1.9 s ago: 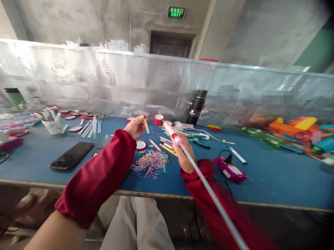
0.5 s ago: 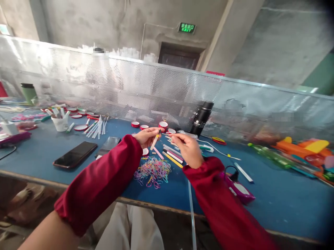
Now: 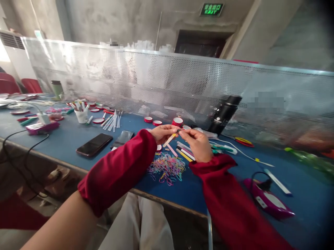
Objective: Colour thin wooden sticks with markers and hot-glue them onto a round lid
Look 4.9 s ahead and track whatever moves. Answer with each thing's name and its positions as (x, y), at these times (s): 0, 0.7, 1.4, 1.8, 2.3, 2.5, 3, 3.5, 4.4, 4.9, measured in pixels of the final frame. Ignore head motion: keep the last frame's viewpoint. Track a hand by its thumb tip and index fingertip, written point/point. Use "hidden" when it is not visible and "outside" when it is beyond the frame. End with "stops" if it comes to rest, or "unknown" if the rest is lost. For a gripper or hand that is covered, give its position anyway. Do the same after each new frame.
yellow-coloured wooden stick: (170, 139) (178, 137) (177, 135) (190, 121) (181, 131) (181, 132) (181, 132) (180, 132) (181, 131) (176, 123)
round white lid with red rim: (158, 147) (158, 147) (161, 141) (171, 135) (176, 140) (176, 140) (176, 140) (176, 139) (177, 139) (176, 133)
left hand: (178, 130)/(180, 129) (160, 132)/(160, 129) (158, 131)/(158, 130) (166, 132)/(167, 129) (170, 136)/(170, 134) (171, 137)/(170, 134) (170, 136)/(171, 134) (170, 136)/(170, 134) (172, 137)/(171, 133) (171, 131)/(168, 129)
right hand: (180, 132)/(179, 133) (188, 131)/(187, 134) (188, 129)/(188, 132) (198, 118)/(198, 120) (187, 127)/(187, 129) (186, 127)/(187, 130) (185, 128)/(185, 130) (184, 128)/(185, 130) (185, 128)/(186, 130) (176, 132)/(180, 126)

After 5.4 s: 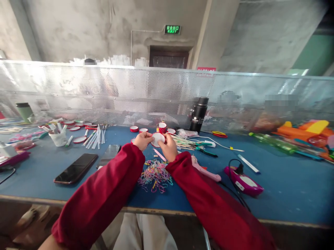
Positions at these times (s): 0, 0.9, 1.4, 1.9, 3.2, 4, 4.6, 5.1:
yellow-coloured wooden stick: (158, 131) (159, 132) (159, 132) (159, 134) (150, 132) (154, 134) stops
right hand: (159, 141)/(160, 137) (160, 141)/(162, 135) (160, 141)/(162, 135) (159, 142)/(162, 134) (159, 139)/(159, 140) (159, 143)/(159, 143) stops

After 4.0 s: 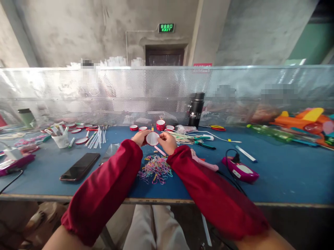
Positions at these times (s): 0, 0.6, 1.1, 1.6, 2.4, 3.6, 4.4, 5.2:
left hand: (152, 130)/(153, 132) (154, 137)/(153, 133) (153, 140)/(152, 134) (154, 140)/(151, 133) (152, 140)/(152, 132) (152, 136)/(150, 131) (155, 137)/(154, 134) (151, 132)/(154, 134)
right hand: (158, 138)/(159, 139) (158, 139)/(158, 139) (157, 139)/(158, 139) (157, 139)/(158, 139) (159, 138)/(160, 138) (161, 135)/(161, 132) (158, 139)/(159, 139) (158, 139)/(159, 140)

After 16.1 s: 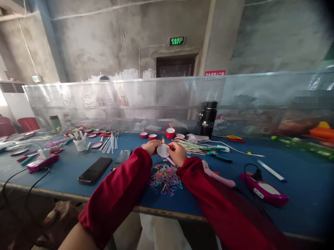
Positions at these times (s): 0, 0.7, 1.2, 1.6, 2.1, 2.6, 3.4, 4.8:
right hand: (168, 149)/(167, 148) (167, 148)/(167, 148) (167, 149)/(167, 148) (166, 149)/(166, 148) (166, 150)/(166, 150) (173, 141)/(173, 140) (165, 146)/(167, 149) (170, 160)/(172, 158)

